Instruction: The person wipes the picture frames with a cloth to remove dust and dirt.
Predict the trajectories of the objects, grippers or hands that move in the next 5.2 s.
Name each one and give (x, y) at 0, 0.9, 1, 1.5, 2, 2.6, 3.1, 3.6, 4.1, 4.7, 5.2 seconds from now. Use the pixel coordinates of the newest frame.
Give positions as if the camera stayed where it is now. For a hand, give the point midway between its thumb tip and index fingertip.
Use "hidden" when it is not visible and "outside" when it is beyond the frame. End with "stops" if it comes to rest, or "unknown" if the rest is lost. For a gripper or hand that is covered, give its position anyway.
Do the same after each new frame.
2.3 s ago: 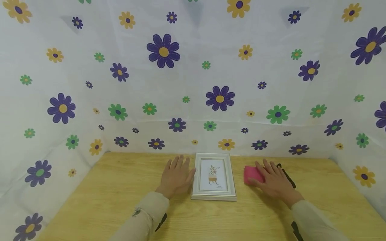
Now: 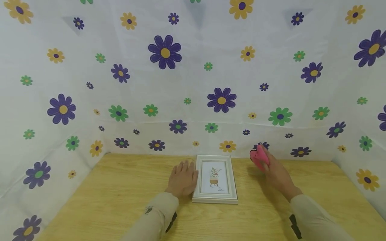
pink cloth with black trim: (261, 156) (241, 140) (234, 139) (210, 146) (207, 159) (207, 162) (220, 162) (216, 163) (209, 162) (218, 163) (221, 161)
right hand: (252, 150) (234, 134) (228, 134) (201, 142) (190, 152) (192, 156) (204, 159) (198, 156) (193, 158) (203, 156) (204, 156)

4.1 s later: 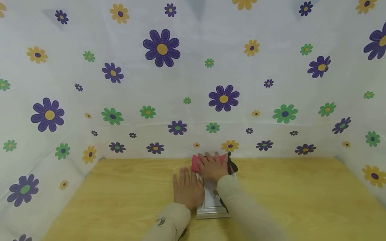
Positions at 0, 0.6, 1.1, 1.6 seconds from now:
pink cloth with black trim: (210, 164) (221, 165) (223, 162) (227, 163)
right hand: (194, 159) (204, 157) (205, 157) (208, 158)

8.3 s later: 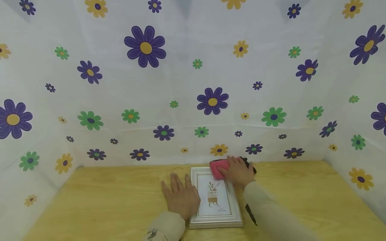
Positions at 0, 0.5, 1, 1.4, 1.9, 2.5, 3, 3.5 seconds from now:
pink cloth with black trim: hidden (205, 169) (205, 168) (232, 169) (236, 180) (235, 169) (236, 174) (243, 194)

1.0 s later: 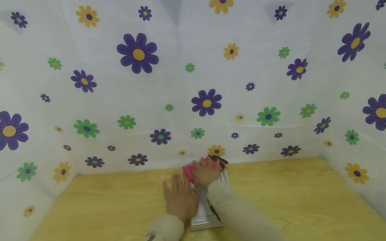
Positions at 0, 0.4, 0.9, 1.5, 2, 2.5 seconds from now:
pink cloth with black trim: (203, 169) (229, 169) (233, 179) (232, 169) (233, 174) (240, 193)
right hand: (189, 165) (214, 162) (221, 172) (219, 162) (220, 167) (226, 183)

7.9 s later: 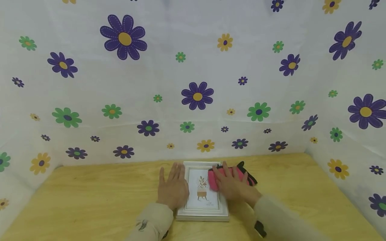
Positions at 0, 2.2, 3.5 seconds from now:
pink cloth with black trim: (229, 178) (232, 196) hidden
right hand: (207, 168) (210, 184) unknown

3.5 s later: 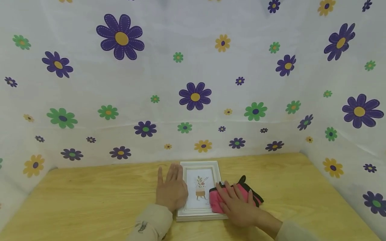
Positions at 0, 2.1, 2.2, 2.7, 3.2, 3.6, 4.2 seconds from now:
pink cloth with black trim: hidden (234, 200) (232, 192) (228, 175) (233, 194) stops

